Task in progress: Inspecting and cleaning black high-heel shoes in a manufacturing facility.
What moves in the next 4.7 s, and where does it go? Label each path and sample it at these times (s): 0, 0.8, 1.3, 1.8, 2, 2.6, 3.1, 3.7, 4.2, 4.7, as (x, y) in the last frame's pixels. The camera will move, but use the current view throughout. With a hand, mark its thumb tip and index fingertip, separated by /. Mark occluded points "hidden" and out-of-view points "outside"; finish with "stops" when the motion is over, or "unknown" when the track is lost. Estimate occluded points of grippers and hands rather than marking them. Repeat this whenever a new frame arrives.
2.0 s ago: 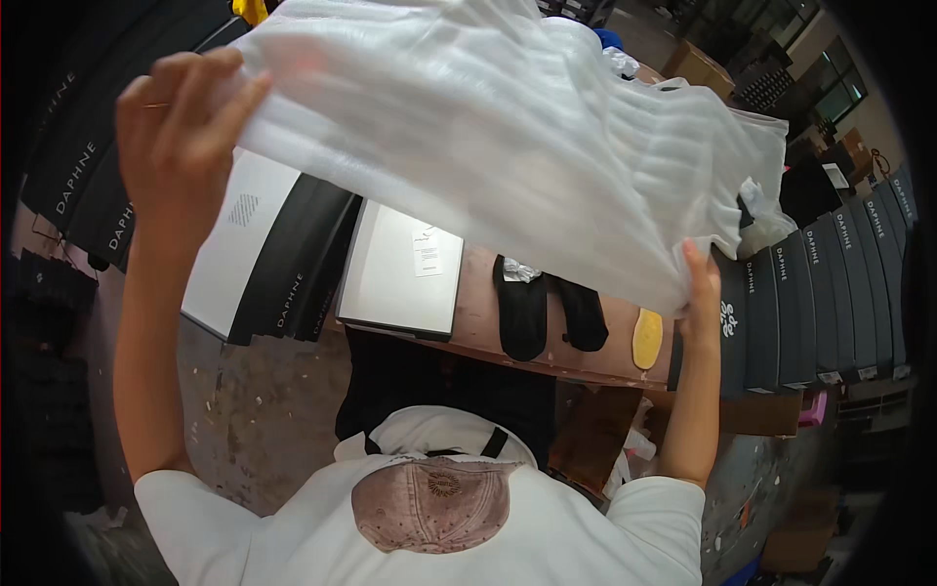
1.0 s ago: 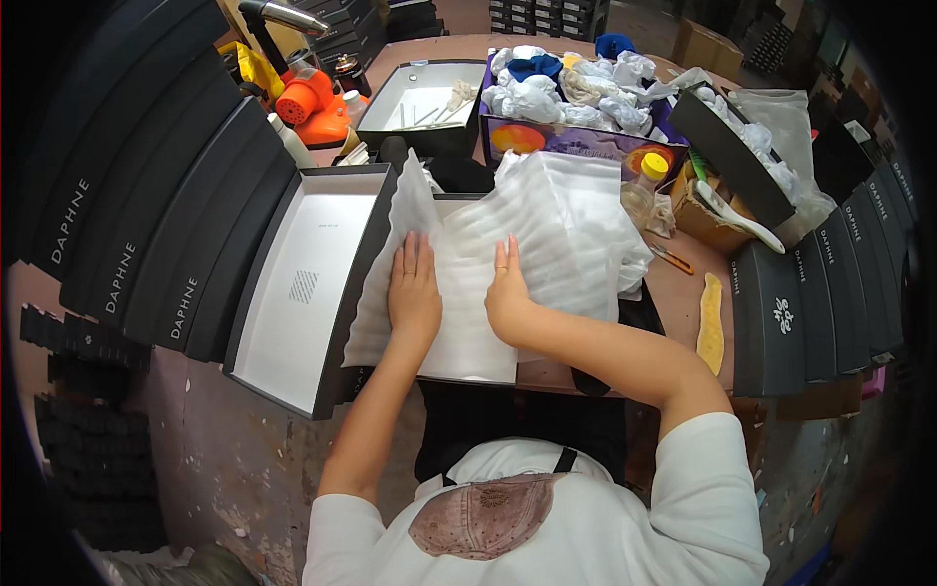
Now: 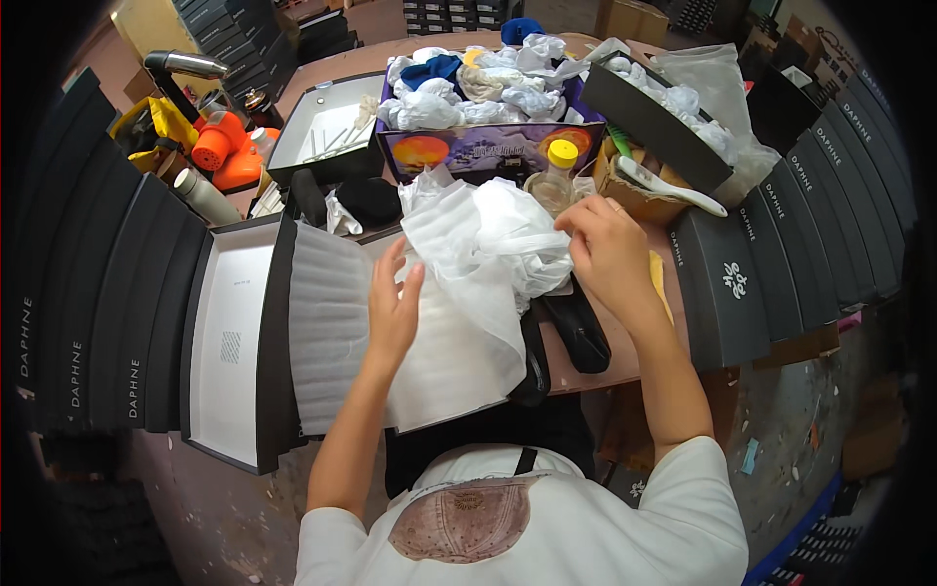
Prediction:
black high-heel shoe: (533, 359) (533, 359) (533, 359) (602, 410) (670, 438) (649, 371) (630, 329) (671, 309) (640, 433) (581, 441)
white translucent shoe bag: (520, 242) (511, 228) (502, 217) (502, 198) (553, 222) (553, 316) (586, 240) (655, 230) (606, 294) (565, 392)
left hand: (428, 273)/(421, 253) (470, 187)/(474, 145) (476, 123)/(488, 161) (481, 108)/(491, 117) (574, 144)/(574, 142) (661, 289)/(646, 270) (667, 92)/(638, 86) outside (558, 503)/(584, 259) (574, 352)/(572, 327)
right hand: (561, 251)/(552, 238) (610, 302)/(618, 263) (545, 414)/(585, 365) (629, 479)/(640, 442) (734, 511)/(726, 473) (711, 435)/(688, 418) (677, 380)/(709, 356) (852, 235)/(833, 180) (819, 329)/(771, 311) (578, 457)/(598, 414)

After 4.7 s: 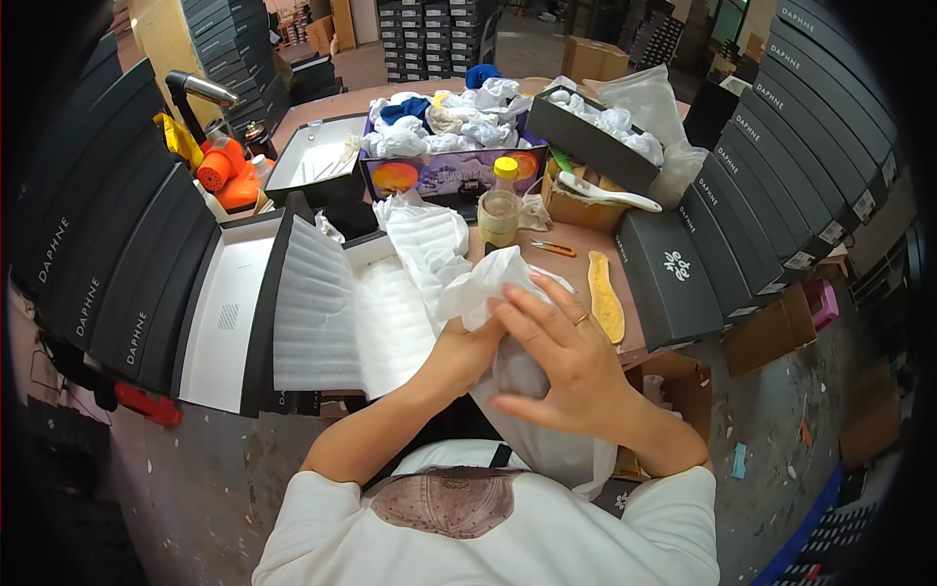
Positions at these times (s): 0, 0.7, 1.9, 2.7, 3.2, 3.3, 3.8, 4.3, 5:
white foam wrapping sheet: (388, 308) (388, 308) (388, 308) (406, 299) (388, 291) (381, 287) (418, 334) stops
black shoebox with white interior: (398, 322) (398, 322) (379, 321) (378, 312) stops
black high-heel shoe: (520, 366) (491, 427) (410, 306) hidden hidden hidden hidden hidden hidden
black high-heel shoe: (523, 307) (523, 307) (523, 307) (523, 307) (523, 307) (523, 307) (523, 307) (523, 307) (543, 298)
white translucent shoe bag: (515, 359) (491, 428) (409, 306) hidden hidden hidden hidden hidden hidden
white translucent shoe bag: hidden hidden hidden hidden (385, 210) (396, 215) (356, 148) (386, 276) (381, 184)
left hand: (505, 294)/(507, 286) (527, 424)/(532, 390) (373, 394)/(367, 350) (419, 304)/(413, 286) (408, 327)/(406, 297) (400, 340)/(399, 308) (301, 261)/(266, 214) (335, 287)/(329, 273) (338, 101)/(331, 101)
right hand: (517, 375)/(513, 305) (498, 460)/(484, 368) (386, 271)/(416, 267) (405, 377)/(436, 369) (384, 228)/(401, 207) (402, 214)/(409, 202) (424, 130)/(419, 125) (415, 224)/(406, 209) (582, 359)/(589, 333)

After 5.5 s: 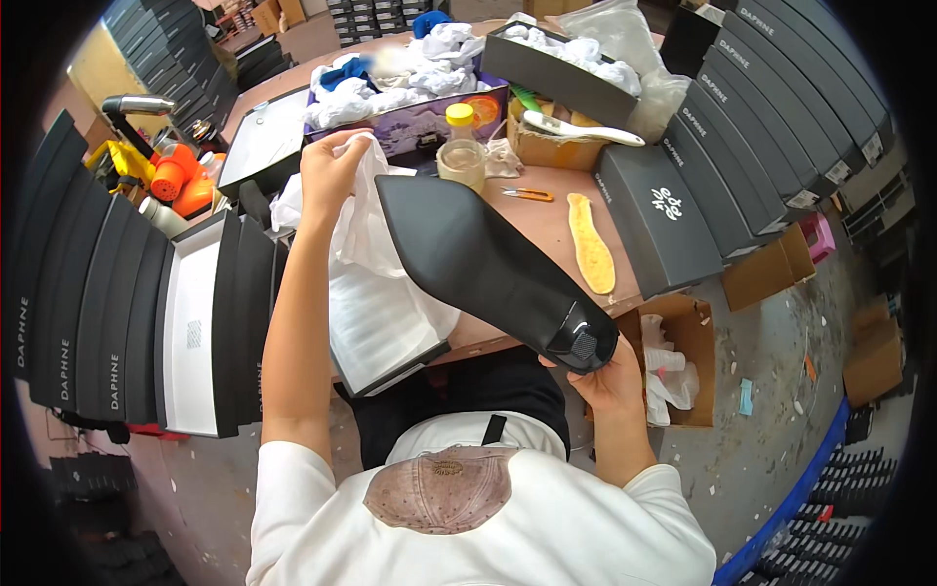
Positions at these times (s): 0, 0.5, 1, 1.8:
black high-heel shoe: (490, 271) (436, 272) (343, 260) (295, 256)
white translucent shoe bag: (359, 220) (306, 223) (312, 285) (299, 251)
left hand: (365, 137)/(369, 135) (379, 246)/(381, 232) (423, 337)/(404, 305) (294, 300)/(335, 255)
right hand: (602, 320)/(563, 306) (508, 281)/(478, 282) (336, 220)/(324, 204) (350, 257)/(348, 199)

